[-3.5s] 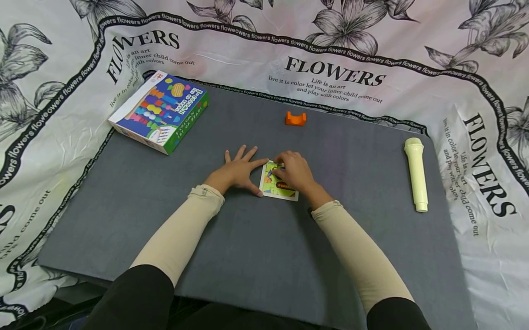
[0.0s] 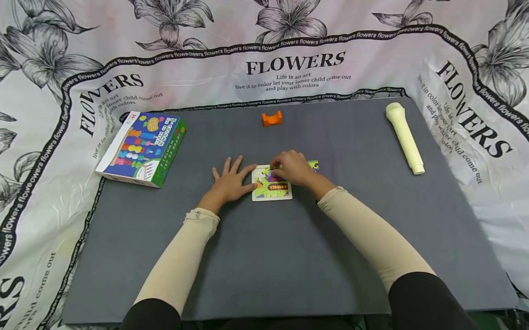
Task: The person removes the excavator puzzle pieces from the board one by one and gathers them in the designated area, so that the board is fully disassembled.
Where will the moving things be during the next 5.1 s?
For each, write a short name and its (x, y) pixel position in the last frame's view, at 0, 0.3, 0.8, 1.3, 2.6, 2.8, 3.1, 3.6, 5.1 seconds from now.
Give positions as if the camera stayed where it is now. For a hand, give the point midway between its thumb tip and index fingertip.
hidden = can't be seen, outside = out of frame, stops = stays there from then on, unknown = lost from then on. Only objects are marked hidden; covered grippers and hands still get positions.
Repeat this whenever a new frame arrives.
green and purple edge puzzle piece: (270, 171) (270, 171) (271, 173) (268, 171) (267, 170) (267, 172) (266, 172) (266, 172) (327, 166)
right hand: (275, 170) (274, 170) (273, 171) (270, 173) (268, 170) (269, 170) (268, 170) (268, 170) (330, 163)

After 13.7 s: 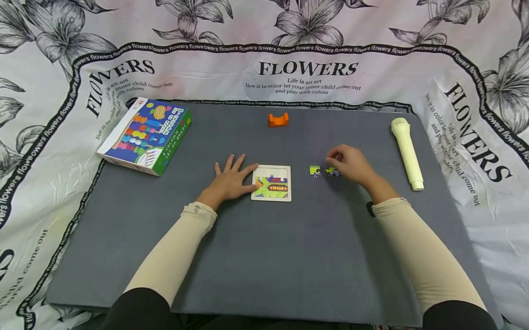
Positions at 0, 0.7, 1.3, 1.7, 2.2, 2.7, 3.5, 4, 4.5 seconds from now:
green and orange edge puzzle piece: (261, 183) (261, 183) (262, 182) (262, 182) (261, 182) (262, 182) (263, 181) (263, 181) (299, 175)
right hand: (330, 161) (267, 179) (267, 180) (267, 180) (267, 180) (266, 181) (267, 179) (267, 177) (305, 173)

